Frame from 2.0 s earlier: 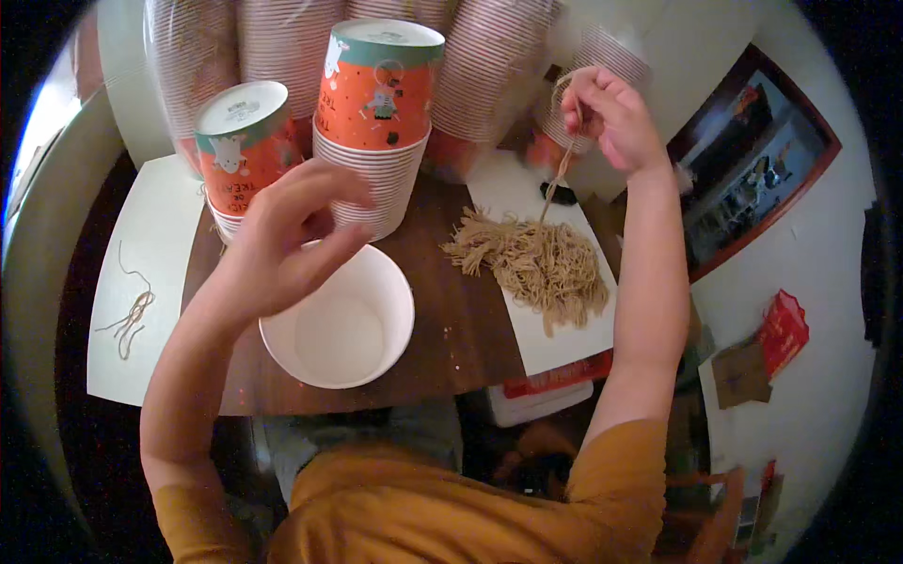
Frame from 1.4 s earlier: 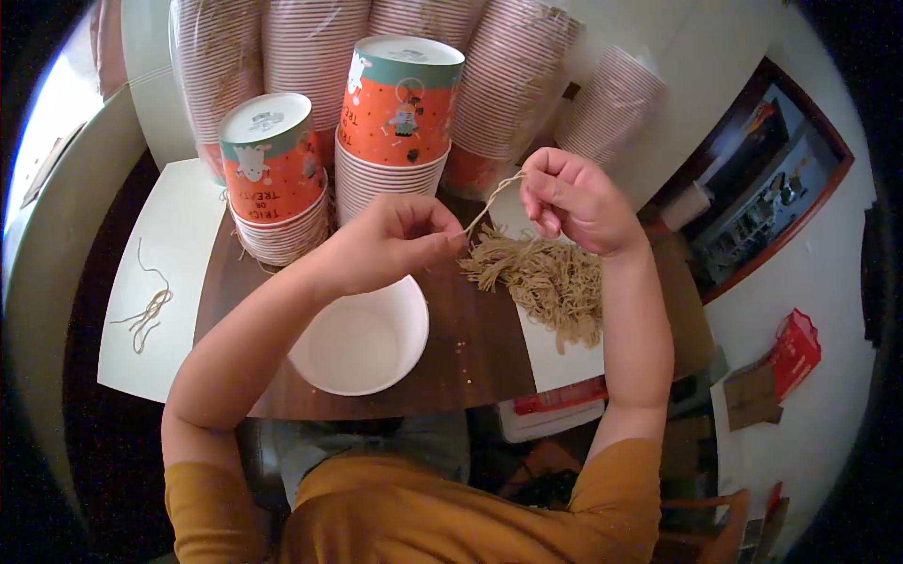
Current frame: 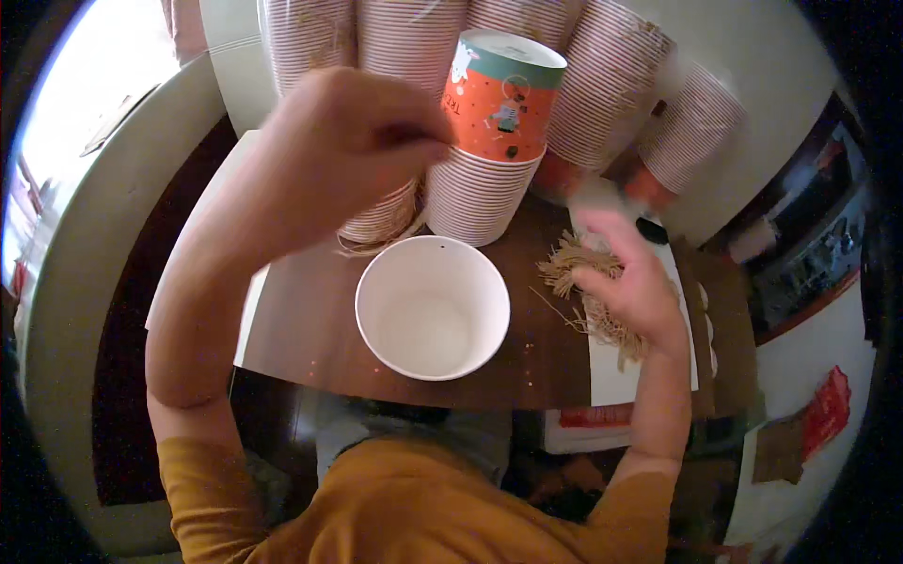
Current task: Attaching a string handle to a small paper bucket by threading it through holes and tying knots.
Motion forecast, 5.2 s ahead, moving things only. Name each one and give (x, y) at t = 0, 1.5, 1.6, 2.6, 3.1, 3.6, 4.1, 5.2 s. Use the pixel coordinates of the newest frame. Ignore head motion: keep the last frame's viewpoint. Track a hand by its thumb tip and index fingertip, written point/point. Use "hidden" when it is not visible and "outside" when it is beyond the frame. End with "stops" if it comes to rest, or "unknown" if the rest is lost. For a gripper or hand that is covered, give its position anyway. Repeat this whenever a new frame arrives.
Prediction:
tan twine string: hidden (404, 313) (404, 313) (389, 358) (391, 351) (380, 297) (366, 294) (372, 331)
orange Halloween paper bucket: (432, 307) (427, 315) (427, 315) (437, 318) (432, 307) (427, 287) (429, 303) (429, 303)
left hand: (431, 154)/(434, 140) (364, 403)/(378, 377) (364, 403)/(378, 377) (373, 405)/(384, 382) (371, 391)/(382, 367) (390, 355)/(378, 330) (356, 365)/(354, 358) (386, 347)/(397, 349)
right hand: (575, 280)/(583, 218) (428, 377)/(430, 374) (429, 379)/(431, 375) (430, 391)/(431, 382) (428, 403)/(427, 386) (412, 351)/(412, 337) (419, 353)/(407, 315) (374, 281)/(364, 268)

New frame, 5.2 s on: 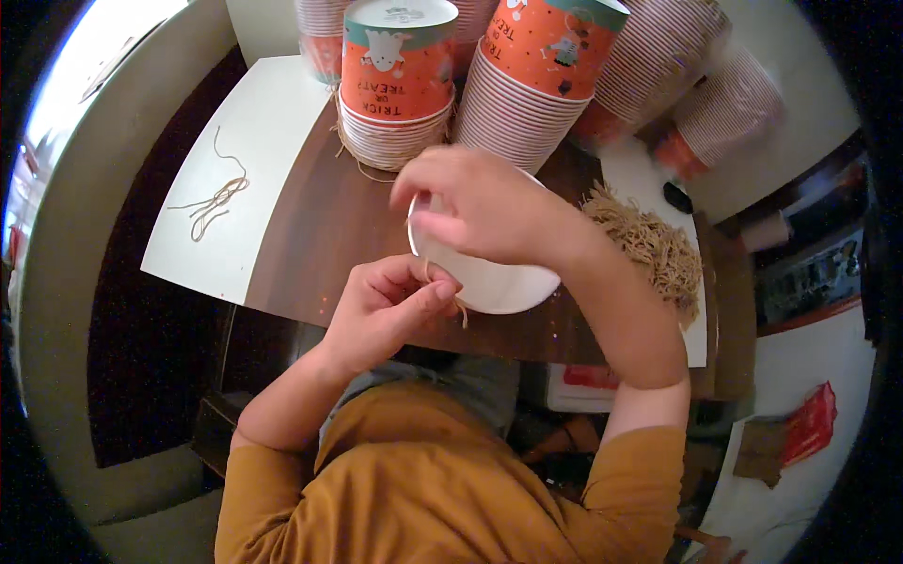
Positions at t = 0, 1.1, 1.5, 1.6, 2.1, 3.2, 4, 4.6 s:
tan twine string: (426, 268) (417, 280) (400, 274) (398, 276) (398, 260) (390, 269) (391, 273) (391, 278)
orange Halloween paper bucket: (487, 268) (469, 234) (452, 213) (451, 216) (421, 195) (378, 194) stops
left hand: (441, 286)/(451, 290) (404, 318)/(405, 304) (389, 297)/(384, 284) (387, 293)/(382, 280) (393, 281)/(387, 275) (383, 289)/(381, 278) (382, 300)/(377, 292) (373, 317)/(368, 307)
right hand: (433, 212)/(421, 198) (436, 332)/(446, 309) (421, 311)/(424, 292) (417, 308)/(421, 289) (413, 284)/(405, 264) (411, 275)/(397, 275) (407, 270)/(392, 276) (417, 261)/(404, 260)

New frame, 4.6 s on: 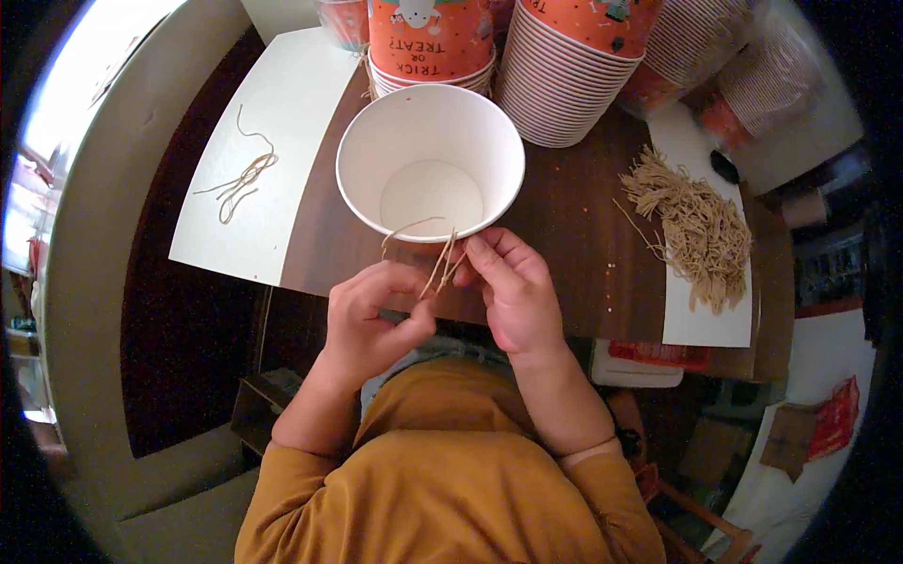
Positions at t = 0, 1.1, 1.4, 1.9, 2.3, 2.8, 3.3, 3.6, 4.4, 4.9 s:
tan twine string: (444, 257) (411, 288) (370, 219) (416, 245) (479, 271) (610, 225) (564, 261) (567, 263) (566, 265) (579, 268)
orange Halloween paper bucket: (430, 164) (402, 171) (385, 182) (428, 219) (428, 219) (428, 219) (471, 206) (471, 209) (481, 218) (502, 239)
left hand: (425, 299)/(419, 290) (371, 335)/(371, 328) (206, 185)/(224, 190) (329, 160)/(339, 159) (440, 175)/(422, 178) (368, 171)/(375, 163) (415, 162)/(425, 151) (414, 163)/(424, 151) (419, 170)/(430, 157) (427, 192)/(435, 184)
right hand: (472, 238)/(457, 236) (458, 255)/(453, 241) (498, 238)/(488, 225) (490, 184)/(483, 170) (414, 113)/(405, 135) (538, 90)/(530, 103) (458, 162)/(467, 167) (460, 165)/(471, 170) (455, 166)/(467, 175) (452, 186)/(459, 192)

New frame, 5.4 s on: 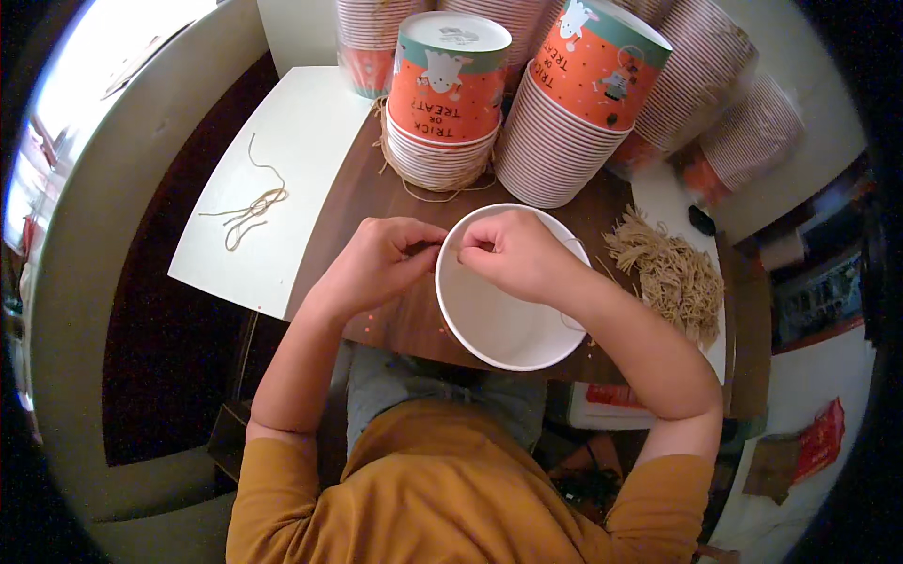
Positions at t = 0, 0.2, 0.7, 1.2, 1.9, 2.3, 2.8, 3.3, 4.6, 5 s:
tan twine string: (576, 247) (575, 248) (573, 323) (487, 267) (486, 284) (480, 261) (591, 253) (584, 251) (492, 257) (443, 284)
orange Halloween paper bucket: (509, 299) (509, 300) (511, 304) (511, 304) (511, 304) (511, 304) (507, 302) (509, 303) (532, 318) (532, 318)
left hand: (436, 253)/(444, 240) (435, 252)/(443, 242) (431, 239)/(438, 225) (465, 270)/(464, 268) (473, 294)/(472, 284) (461, 271)/(465, 263) (431, 248)/(440, 234) (432, 251)/(445, 236) (421, 229)/(427, 238) (445, 279)/(459, 281)
right hand: (468, 254)/(474, 258) (465, 253)/(471, 257) (483, 251)/(486, 256) (500, 275)/(498, 266) (494, 291)/(502, 283) (481, 261)/(477, 261) (467, 256)/(471, 264) (468, 249)/(473, 255) (491, 275)/(493, 261) (427, 272)/(439, 271)

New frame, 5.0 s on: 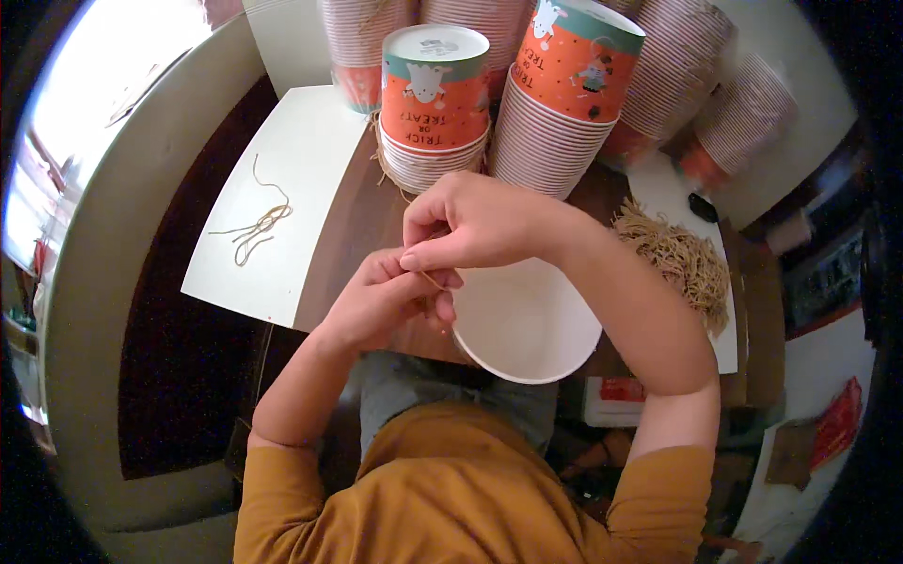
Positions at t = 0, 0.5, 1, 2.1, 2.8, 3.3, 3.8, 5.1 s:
tan twine string: (433, 281) (475, 299) (480, 338) (473, 323) (452, 315) (453, 312) (453, 312) (416, 299)
orange Halloween paper bucket: (525, 310) (525, 310) (525, 310) (535, 257) (470, 236) (457, 230) (459, 231) (437, 224)
left hand: (436, 277)/(450, 279) (444, 286)/(458, 290) (455, 351)/(460, 343) (472, 333)/(473, 324) (452, 327)/(446, 317) (448, 327)/(446, 315) (448, 324)/(444, 319) (433, 334)/(441, 334)
right hand: (414, 268)/(427, 268) (471, 311)/(487, 296) (477, 387)/(476, 379) (499, 336)/(507, 327) (470, 319)/(463, 312) (471, 314)/(455, 308) (470, 311)/(456, 309) (460, 329)/(451, 310)

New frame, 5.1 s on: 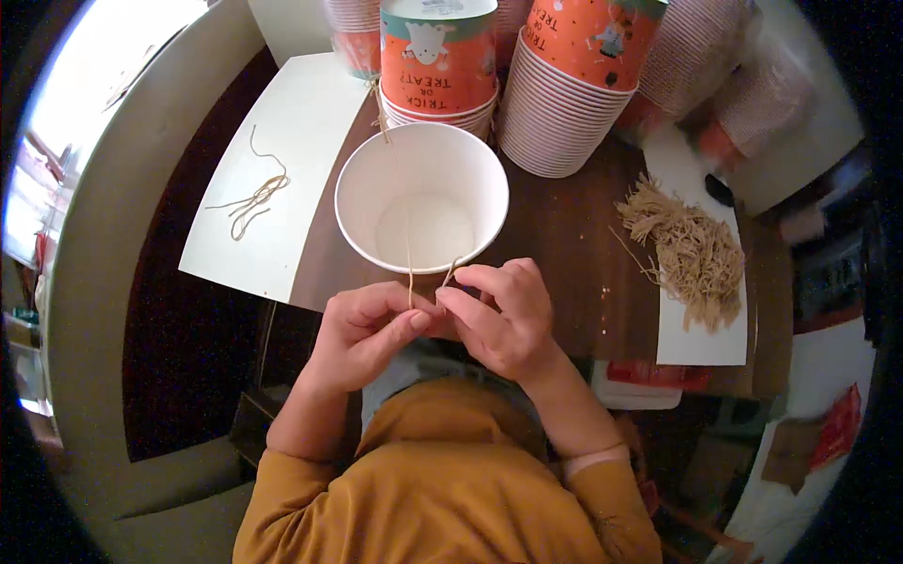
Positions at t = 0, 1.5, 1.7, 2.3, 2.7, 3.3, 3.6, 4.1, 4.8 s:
tan twine string: (411, 275) (325, 246) (325, 246) hidden hidden hidden hidden hidden hidden
orange Halloween paper bucket: (422, 197) (391, 213) (306, 149) outside (455, 14) (396, 71) (403, 66) (408, 71) (398, 57)
stack of paper buckets with twine handles: (439, 63) (439, 63) (439, 63) (439, 63) (439, 63) (405, 151) (412, 149) (406, 148) (403, 141)
orange Halloween paper bucket: (593, 39) (593, 39) (593, 39) (593, 39) (593, 39) (593, 39) (588, 18) outside (573, 208)
left hand: (426, 315)/(434, 314) (268, 263)/(294, 265) (272, 189)/(287, 155) outside (452, 31)/outside (380, 115)/(340, 76) (398, 108)/(324, 47) (432, 76)/(425, 31) (500, 293)/(513, 272)
right hand: (455, 309)/(445, 289) (418, 132)/(422, 121) (400, 118)/(368, 90) outside (462, 6)/outside (436, 91)/(470, 52) outside outside (631, 263)/(614, 235)

